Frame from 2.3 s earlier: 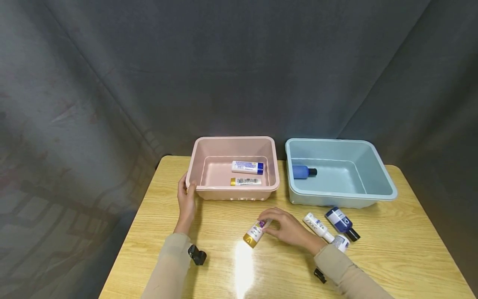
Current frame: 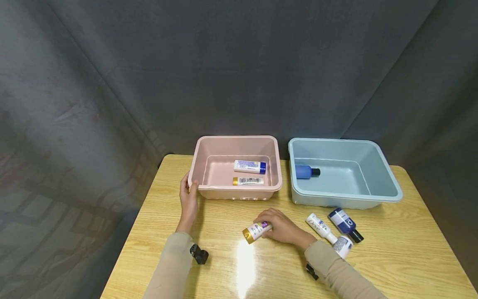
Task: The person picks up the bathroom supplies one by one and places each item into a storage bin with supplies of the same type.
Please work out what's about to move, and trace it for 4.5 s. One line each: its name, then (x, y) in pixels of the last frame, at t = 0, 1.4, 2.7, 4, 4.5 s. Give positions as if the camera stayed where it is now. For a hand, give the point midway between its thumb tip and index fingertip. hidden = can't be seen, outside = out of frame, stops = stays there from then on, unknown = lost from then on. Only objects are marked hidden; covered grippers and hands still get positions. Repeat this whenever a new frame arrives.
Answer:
white and purple tube with gold cap: (257, 231) (255, 232) (253, 222) (246, 201) (241, 190)
right hand: (261, 232) (258, 234) (257, 225) (250, 204) (244, 192)

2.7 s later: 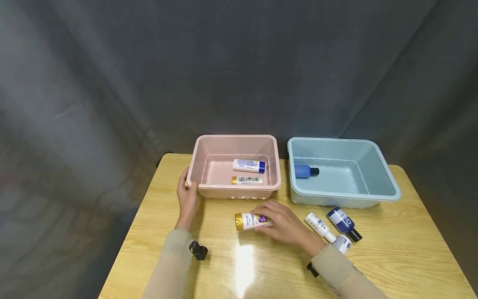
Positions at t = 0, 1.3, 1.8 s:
white and purple tube with gold cap: (252, 221) (246, 200) (241, 189)
right hand: (256, 225) (249, 204) (243, 192)

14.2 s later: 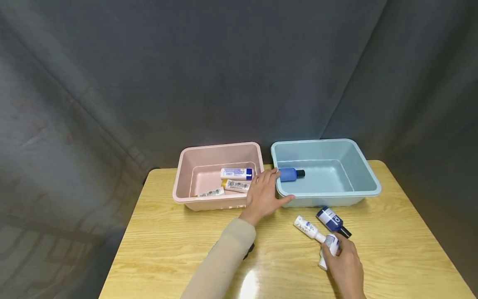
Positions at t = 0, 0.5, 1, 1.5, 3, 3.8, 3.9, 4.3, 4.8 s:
white bottle with blue-printed label and white cap: (329, 250) (336, 251) (340, 252) (337, 244) (347, 213) (331, 178) (330, 175) (320, 168) hidden
right hand: (336, 243) (343, 246) (348, 245) (347, 237) (357, 200) (338, 167) (334, 164) (319, 160) unknown

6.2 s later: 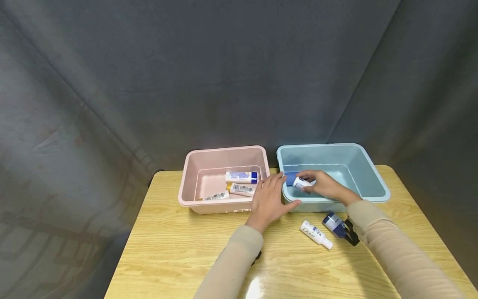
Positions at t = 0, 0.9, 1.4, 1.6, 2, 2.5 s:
white bottle with blue-printed label and white cap: (305, 184) (302, 188) (301, 193) stops
right hand: (303, 184) (300, 187) (303, 183) (304, 180) (309, 176) (320, 178)

